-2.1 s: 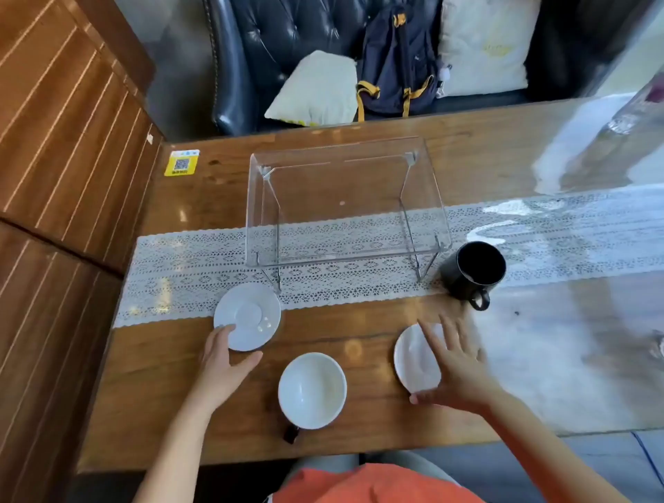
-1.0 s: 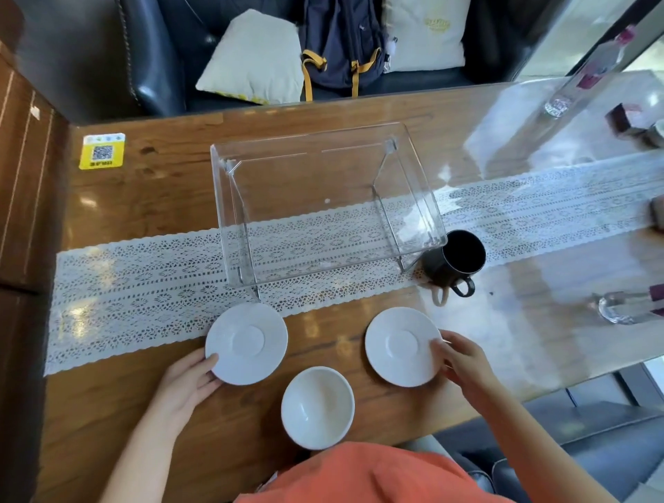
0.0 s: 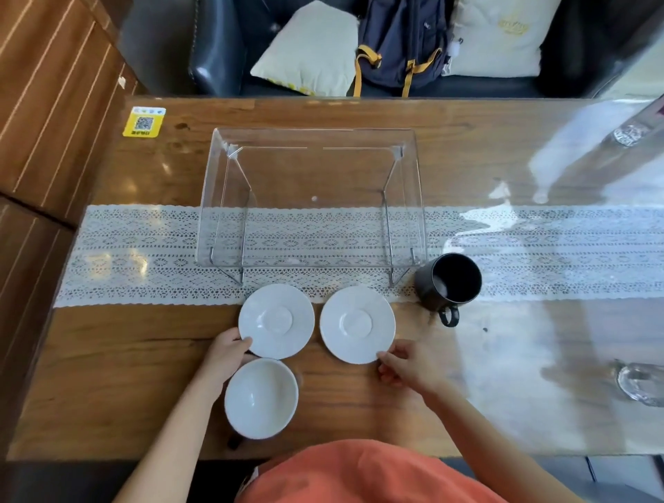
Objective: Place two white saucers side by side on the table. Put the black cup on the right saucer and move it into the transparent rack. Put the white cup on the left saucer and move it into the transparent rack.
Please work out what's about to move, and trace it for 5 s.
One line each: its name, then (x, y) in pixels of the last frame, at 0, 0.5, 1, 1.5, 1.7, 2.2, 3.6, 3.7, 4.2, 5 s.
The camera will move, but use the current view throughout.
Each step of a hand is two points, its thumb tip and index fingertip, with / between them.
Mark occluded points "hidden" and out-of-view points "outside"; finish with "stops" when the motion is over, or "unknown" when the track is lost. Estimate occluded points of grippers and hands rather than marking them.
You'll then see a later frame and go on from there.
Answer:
white saucer: (277, 320) (278, 344) stops
white saucer: (358, 325) (353, 336) (353, 336) (353, 336) (353, 336) (353, 336) (398, 298) (385, 268) (351, 231) (374, 235)
wide cup with white interior: (261, 399) (261, 399) (267, 399) (290, 339) (284, 322) (277, 316) (272, 322) stops
black mug: (448, 283) (448, 282) (443, 309) (377, 323) (366, 326) (358, 323) (413, 278) (397, 242) (356, 210) (383, 219)
left hand: (250, 339)/(260, 333) (248, 331)/(250, 332) (274, 446)/(283, 360) (310, 373)/(291, 299) (306, 351)/(280, 284) (298, 343)/(270, 281) (398, 342)/(378, 274) (379, 297)/(363, 242) (333, 241)/(309, 203) (218, 313)/(224, 310)
right hand: (380, 355)/(381, 365) (443, 292)/(445, 280) (422, 329)/(455, 290) (362, 361)/(378, 297) (356, 360)/(367, 297) (337, 355)/(364, 293) (456, 276)/(431, 263) (437, 234)/(413, 226) (382, 195)/(375, 196) (361, 322)/(352, 327)

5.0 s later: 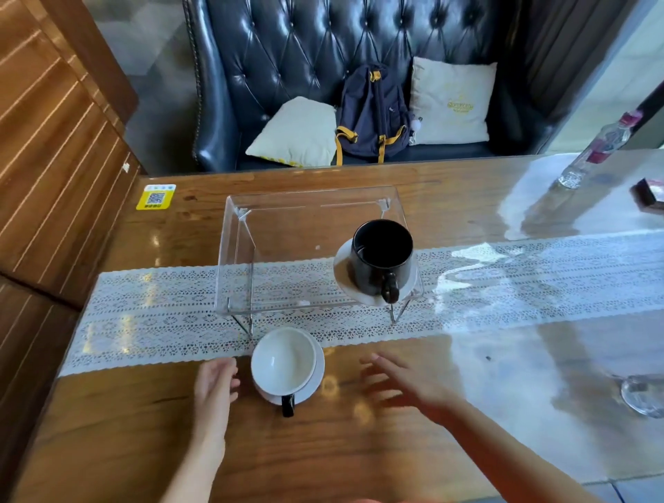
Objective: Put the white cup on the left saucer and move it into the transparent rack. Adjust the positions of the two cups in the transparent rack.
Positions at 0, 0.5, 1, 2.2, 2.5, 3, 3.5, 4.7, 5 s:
white saucer: (293, 373) (284, 409) (274, 308) (260, 288) (263, 282) stops
white saucer: (375, 272) (375, 272) (375, 272) (375, 272) (375, 272) (375, 272) (375, 272) (369, 269) (367, 250)
wide cup with white interior: (284, 363) (287, 378) (278, 274) (255, 261) stops
black mug: (381, 256) (381, 256) (381, 256) (381, 256) (381, 256) (381, 256) (381, 256) (377, 256) (376, 235)
left hand: (233, 359)/(239, 356) (267, 390)/(263, 360) (253, 278)/(245, 251) (249, 303)/(245, 286) (257, 325)/(239, 292) (270, 352)/(248, 309) (267, 343)/(240, 295) (377, 327)/(355, 273) (375, 299)/(357, 257)
right hand: (370, 356)/(361, 364) (309, 381)/(311, 362) (305, 275)/(307, 260) (275, 260)/(288, 246) (294, 287)/(300, 268) (398, 342)/(379, 334) (405, 321)/(405, 279) (372, 266)/(392, 222) (371, 242)/(388, 207)

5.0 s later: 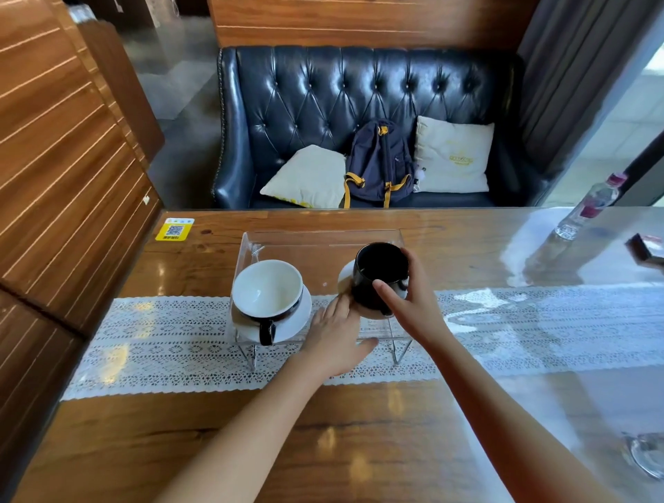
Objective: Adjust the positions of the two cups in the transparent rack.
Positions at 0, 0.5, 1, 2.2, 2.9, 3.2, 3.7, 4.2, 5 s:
white saucer: (273, 314) (273, 314) (273, 314) (274, 284) (274, 272) stops
white saucer: (371, 288) (367, 261) (366, 263) (361, 260) stops
wide cup with white interior: (268, 292) (268, 292) (268, 292) (272, 261) (272, 247) stops
black mug: (380, 275) (374, 246) (372, 249) (365, 247) stops
left hand: (377, 336)/(361, 294) (383, 315)/(351, 264) (379, 314)/(353, 262) (267, 328)/(247, 291) (278, 314)/(254, 278) (278, 313)/(254, 280) (278, 313)/(253, 278) (277, 313)/(255, 276) (365, 314)/(346, 273)
right hand: (375, 281)/(392, 249) (370, 253)/(387, 225) (373, 244)/(392, 217) (266, 293)/(283, 232) (263, 277)/(286, 223) (258, 277)/(282, 222) (261, 278)/(286, 222) (263, 273)/(277, 224) (356, 252)/(370, 219)

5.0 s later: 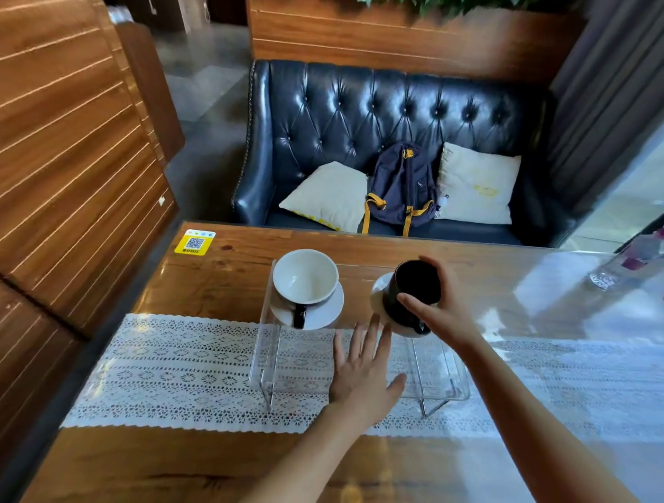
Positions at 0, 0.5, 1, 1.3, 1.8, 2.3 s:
right hand: (400, 299)/(416, 262) (398, 293)/(421, 264) (396, 286)/(424, 261) (395, 286)/(422, 261) (395, 291)/(419, 265) (395, 292)/(417, 266)

